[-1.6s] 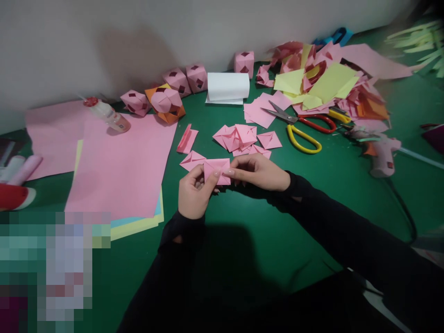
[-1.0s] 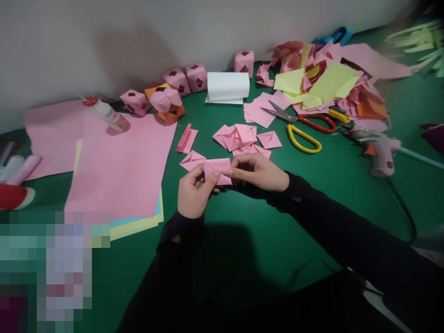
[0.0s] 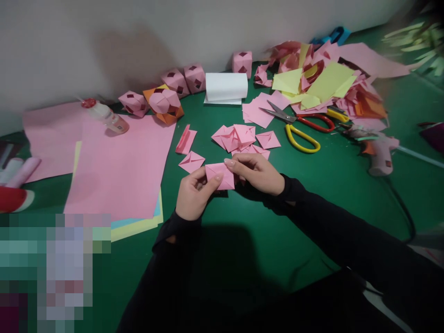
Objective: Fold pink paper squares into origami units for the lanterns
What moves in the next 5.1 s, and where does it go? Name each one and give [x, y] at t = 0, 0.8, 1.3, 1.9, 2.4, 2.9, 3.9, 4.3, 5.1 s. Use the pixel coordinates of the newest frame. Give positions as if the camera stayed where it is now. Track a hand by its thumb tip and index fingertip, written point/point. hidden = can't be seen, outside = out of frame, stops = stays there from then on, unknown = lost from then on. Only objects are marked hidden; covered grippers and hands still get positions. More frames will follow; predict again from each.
folded pink origami unit: [221, 177] [218, 177] [215, 172] [211, 170] [211, 170] [216, 175] [256, 152] [258, 148] [258, 148]
left hand: [228, 175]/[227, 170] [223, 174]/[224, 168] [220, 171]/[220, 171] [216, 168]/[214, 174] [215, 167]/[215, 172] [221, 174]/[219, 178] [187, 159]/[171, 146] [183, 141]/[177, 139] [173, 135]/[171, 130]
right hand: [225, 165]/[237, 179] [220, 176]/[235, 188] [219, 181]/[233, 189] [223, 184]/[230, 189] [222, 186]/[228, 188] [222, 170]/[231, 173] [260, 145]/[265, 151] [257, 138]/[257, 130] [257, 136]/[255, 124]

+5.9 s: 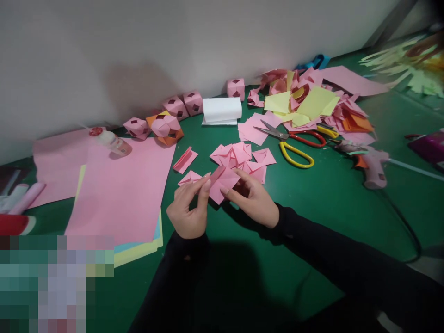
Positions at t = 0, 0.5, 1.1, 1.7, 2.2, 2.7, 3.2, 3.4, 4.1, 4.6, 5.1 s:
creased pink paper square: [223, 183] [213, 187] [206, 189] [212, 181] [200, 184] [202, 186] [204, 188] [205, 188] [207, 189] [211, 190] [214, 186]
left hand: [208, 184]/[210, 179] [204, 178]/[203, 182] [195, 178]/[198, 179] [212, 181]/[206, 177] [200, 176]/[199, 179] [206, 180]/[204, 180] [210, 180]/[206, 183] [212, 183]/[209, 184] [217, 184]/[211, 188] [220, 185]/[212, 185] [214, 184]/[214, 187]
right hand: [218, 190]/[221, 178] [221, 190]/[214, 181] [224, 196]/[209, 187] [220, 187]/[217, 184] [226, 182]/[220, 181] [225, 186]/[220, 187] [225, 187]/[222, 189] [225, 187]/[222, 189] [224, 186]/[219, 188] [220, 195]/[222, 193] [222, 191]/[227, 189]

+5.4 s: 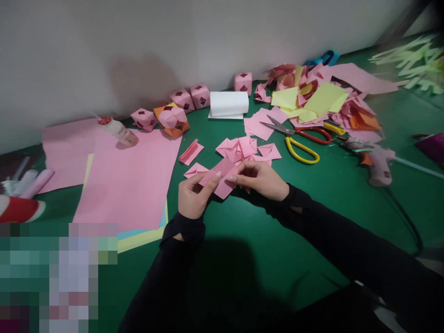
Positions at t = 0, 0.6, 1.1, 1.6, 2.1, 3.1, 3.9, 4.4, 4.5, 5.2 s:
left hand: [220, 175]/[221, 177] [226, 180]/[222, 187] [224, 182]/[220, 186] [225, 178]/[219, 185] [227, 182]/[226, 184] [221, 175]/[217, 183] [222, 176]/[221, 179] [226, 179]/[225, 180] [227, 180]/[226, 180] [228, 183]/[228, 179]

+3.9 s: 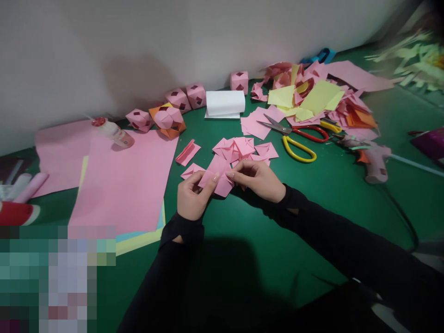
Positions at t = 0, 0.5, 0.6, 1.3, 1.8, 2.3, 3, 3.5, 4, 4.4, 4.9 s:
creased pink paper square: [218, 176] [218, 179] [219, 179] [219, 183] [217, 183] [217, 180] [214, 178] [214, 175] [220, 186] [226, 185] [218, 177]
left hand: [219, 176]/[218, 180] [223, 180]/[223, 180] [225, 180]/[223, 181] [225, 184]/[225, 179] [223, 183]/[222, 183] [220, 180]/[220, 179] [219, 177]/[216, 182] [217, 175]/[215, 176] [223, 178]/[218, 182] [224, 181]/[220, 184] [211, 171]/[208, 180]
right hand: [225, 174]/[232, 181] [223, 176]/[230, 180] [224, 175]/[230, 181] [225, 178]/[237, 184] [234, 158]/[235, 183] [221, 184]/[235, 190] [222, 186]/[234, 190] [224, 177]/[230, 180] [226, 173]/[232, 178] [230, 165]/[231, 175] [235, 159]/[231, 174]

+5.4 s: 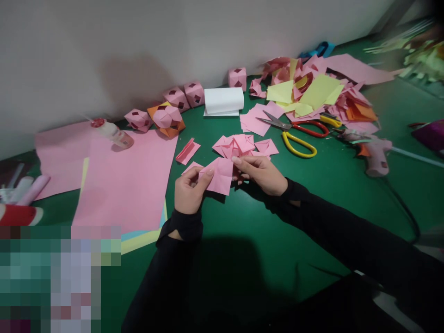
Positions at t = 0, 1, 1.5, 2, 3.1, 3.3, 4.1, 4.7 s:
creased pink paper square: [219, 176] [218, 176] [220, 178] [219, 179] [218, 207] [223, 192] [222, 179] [221, 180]
left hand: [214, 169]/[211, 177] [215, 170]/[211, 178] [217, 171]/[214, 179] [220, 174]/[216, 179] [211, 164]/[216, 176] [222, 171]/[221, 177] [216, 169]/[217, 172] [215, 169]/[215, 174]
right hand: [232, 160]/[232, 174] [231, 162]/[230, 175] [233, 160]/[233, 177] [230, 162]/[225, 176] [219, 203]/[224, 197] [220, 187]/[226, 182] [228, 169]/[220, 165] [227, 168]/[224, 171]

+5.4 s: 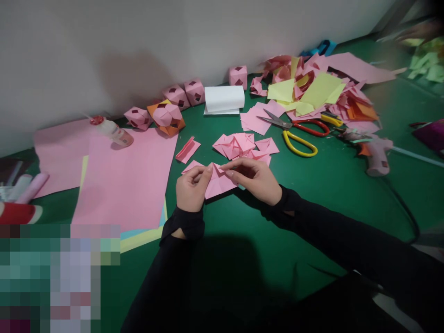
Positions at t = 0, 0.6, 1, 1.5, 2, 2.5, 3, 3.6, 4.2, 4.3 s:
left hand: [214, 168]/[215, 174] [223, 173]/[219, 171] [224, 175]/[219, 171] [222, 173]/[217, 169] [220, 170]/[218, 173] [222, 171]/[219, 175] [224, 173]/[219, 174] [226, 179]/[219, 162] [230, 179]/[225, 168] [230, 180]/[225, 168]
right hand: [226, 173]/[221, 170] [227, 173]/[223, 172] [226, 171]/[222, 163] [225, 174]/[224, 176] [225, 177]/[229, 177] [225, 178]/[231, 178] [225, 179]/[232, 179] [227, 172]/[228, 175] stops

